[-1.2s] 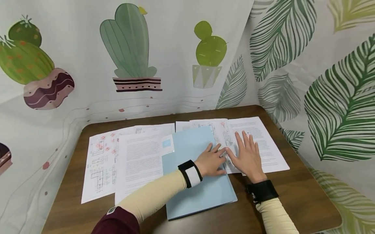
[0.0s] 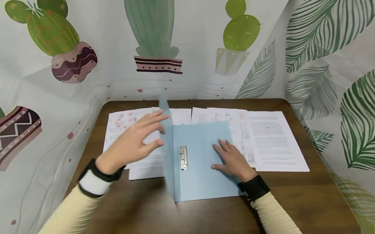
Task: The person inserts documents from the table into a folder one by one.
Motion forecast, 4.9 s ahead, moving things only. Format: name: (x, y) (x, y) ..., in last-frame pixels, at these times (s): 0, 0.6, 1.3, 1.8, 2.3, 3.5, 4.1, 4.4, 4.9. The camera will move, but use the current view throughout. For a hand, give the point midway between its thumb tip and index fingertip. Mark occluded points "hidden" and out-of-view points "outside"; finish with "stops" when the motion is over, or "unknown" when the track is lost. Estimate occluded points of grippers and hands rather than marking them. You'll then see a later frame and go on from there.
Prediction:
light blue folder with metal clip: (190, 161) (176, 161) stops
left hand: (162, 140) (122, 153) (156, 163) (170, 159) (176, 159) (179, 157) (178, 159) (179, 164) (178, 161)

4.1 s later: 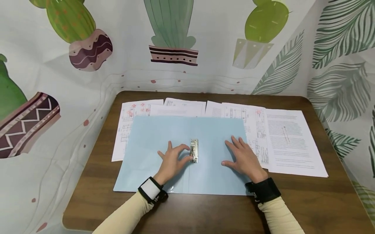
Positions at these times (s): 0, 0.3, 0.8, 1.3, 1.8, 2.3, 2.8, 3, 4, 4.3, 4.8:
left hand: (189, 154) (190, 159) (189, 156) (188, 141) (189, 133) (190, 133) (190, 133) (190, 133) (180, 151) stops

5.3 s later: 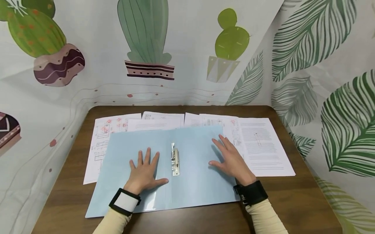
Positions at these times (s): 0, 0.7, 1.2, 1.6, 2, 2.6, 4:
right hand: (208, 151) (217, 141) (227, 136) (239, 133) (247, 133) (258, 136) (262, 138)

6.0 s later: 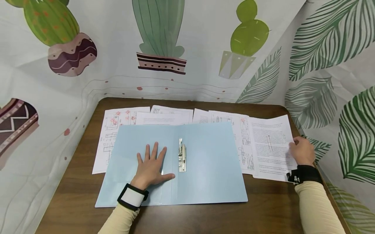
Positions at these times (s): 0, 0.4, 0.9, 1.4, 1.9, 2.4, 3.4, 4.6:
printed sheet with red marks: (274, 148) (278, 144) (293, 133) (300, 118) (296, 114) (271, 121) (228, 146) (212, 159)
right hand: (291, 142) (298, 138) (319, 124) (333, 112) (327, 112) (297, 118) (246, 138) (229, 148)

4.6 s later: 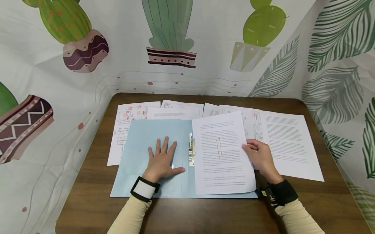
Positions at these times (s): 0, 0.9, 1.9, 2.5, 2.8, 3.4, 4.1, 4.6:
right hand: (240, 144) (237, 146) (239, 145) (237, 148) (237, 149) (237, 149) (238, 148) (249, 135)

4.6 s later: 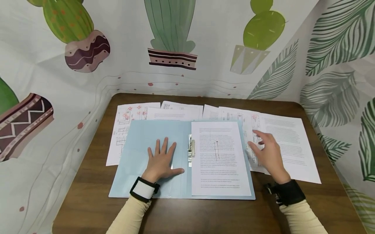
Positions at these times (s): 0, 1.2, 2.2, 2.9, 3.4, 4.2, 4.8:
right hand: (248, 137) (297, 136) (298, 141) (298, 139) (306, 140) (306, 145) (317, 135)

